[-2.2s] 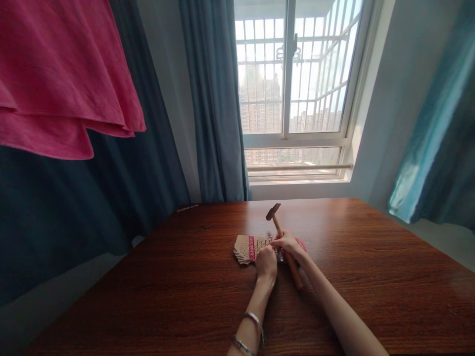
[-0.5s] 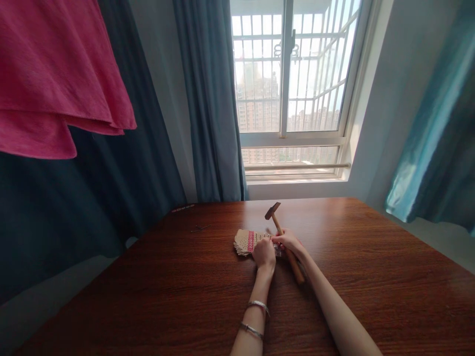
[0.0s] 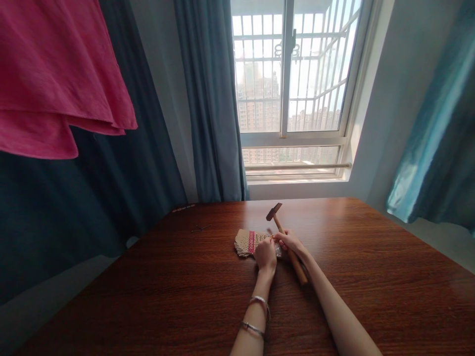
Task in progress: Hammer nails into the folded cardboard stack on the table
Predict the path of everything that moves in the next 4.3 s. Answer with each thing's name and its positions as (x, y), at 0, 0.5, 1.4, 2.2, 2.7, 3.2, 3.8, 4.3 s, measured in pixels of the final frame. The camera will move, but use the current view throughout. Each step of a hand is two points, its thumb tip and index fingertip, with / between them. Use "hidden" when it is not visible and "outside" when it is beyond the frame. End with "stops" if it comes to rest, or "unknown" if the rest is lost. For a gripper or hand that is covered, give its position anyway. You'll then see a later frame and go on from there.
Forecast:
wooden-handled hammer: (288, 245) (307, 255) (307, 260) (305, 264) (303, 264) (303, 264) (303, 267) (321, 264)
left hand: (273, 239)/(272, 243) (272, 240)/(272, 244) (272, 241)/(272, 244) (271, 241)/(272, 244) (271, 241)/(272, 244) (271, 242)/(272, 246) (271, 242)/(272, 246) (263, 238)/(260, 244)
right hand: (276, 235)/(277, 237) (290, 233)/(294, 243) (287, 238)/(290, 245) (285, 239)/(289, 248) (285, 239)/(288, 247) (285, 240)/(288, 248) (286, 242)/(290, 251) (303, 240)/(306, 248)

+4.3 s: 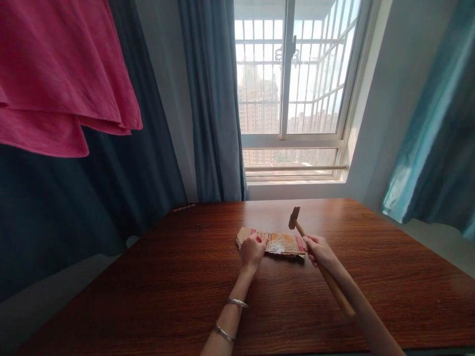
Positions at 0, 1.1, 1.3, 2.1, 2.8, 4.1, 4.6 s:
wooden-handled hammer: (319, 260) (330, 268) (333, 270) (336, 267) (339, 269) (341, 271) (344, 271)
small metal nail: hidden hidden hidden (193, 231) (193, 231) (203, 217) (247, 229)
left hand: (264, 236)/(260, 242) (252, 258)/(251, 244) (243, 245)/(244, 240) (190, 233)/(190, 234) (192, 235)/(191, 235) (200, 221)/(200, 222) (246, 239)/(245, 242)
right hand: (302, 238)/(305, 245) (315, 247)/(314, 251) (317, 249)/(315, 250) (323, 248)/(322, 243) (326, 251)/(326, 249) (329, 255)/(334, 260) (299, 256)/(294, 254)

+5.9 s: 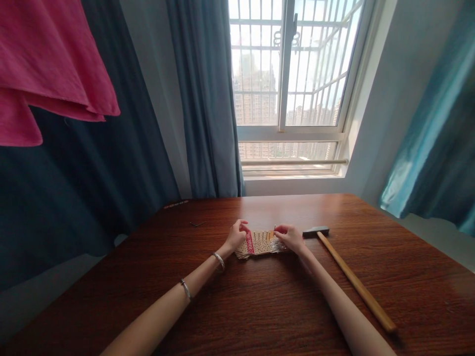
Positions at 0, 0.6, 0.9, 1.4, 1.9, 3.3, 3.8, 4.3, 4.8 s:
left hand: (244, 235)/(248, 224) (248, 234)/(253, 231) (258, 228)/(259, 228) (269, 231)/(271, 231) stops

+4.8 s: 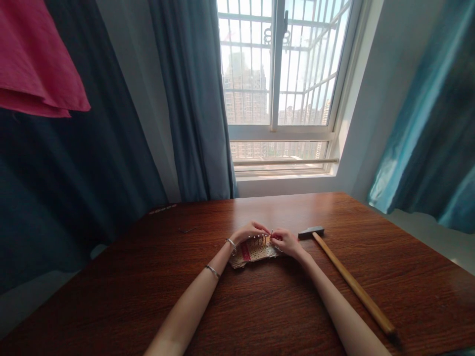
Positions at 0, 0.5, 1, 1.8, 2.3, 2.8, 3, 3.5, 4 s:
wooden-handled hammer: (347, 275) (347, 275) (347, 275) (347, 275) (344, 271) (347, 272) (340, 263) (325, 268) (315, 266)
right hand: (273, 239)/(271, 242) (272, 241)/(272, 245) (272, 242)/(271, 244) (273, 241)/(270, 242) (323, 251)/(325, 244) (326, 251)/(326, 249) (323, 242)/(322, 241) (303, 235)/(298, 239) (289, 237)/(283, 237)

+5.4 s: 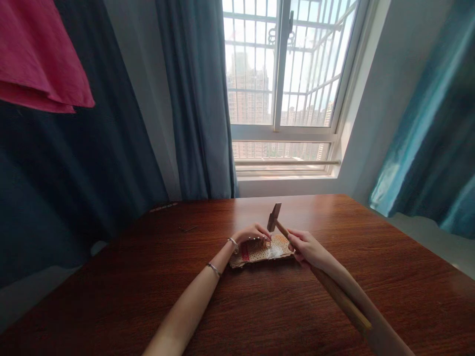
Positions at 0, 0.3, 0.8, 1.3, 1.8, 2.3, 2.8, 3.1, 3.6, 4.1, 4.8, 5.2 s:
right hand: (286, 235)/(279, 235) (286, 234)/(280, 237) (287, 237)/(282, 242) (285, 235)/(278, 237) (286, 234)/(282, 223) (287, 236)/(281, 225) stops

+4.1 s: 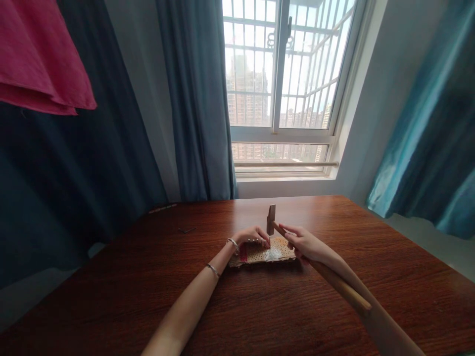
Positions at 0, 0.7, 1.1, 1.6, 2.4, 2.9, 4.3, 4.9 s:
wooden-handled hammer: (312, 260) (311, 262) (312, 262) (311, 264) (312, 263) (310, 268) (350, 282) (339, 298)
left hand: (266, 247)/(269, 247) (266, 247)/(269, 247) (267, 247)/(269, 247) (267, 247)/(269, 247) (267, 247)/(270, 247) (267, 248)/(269, 248) (240, 238)/(241, 229) (275, 319)/(277, 321)
right hand: (284, 233)/(278, 223) (283, 234)/(278, 225) (283, 233)/(277, 225) (283, 234)/(278, 225) (284, 234)/(279, 224) (282, 237)/(277, 228) (331, 257)/(330, 252) (323, 277)/(321, 268)

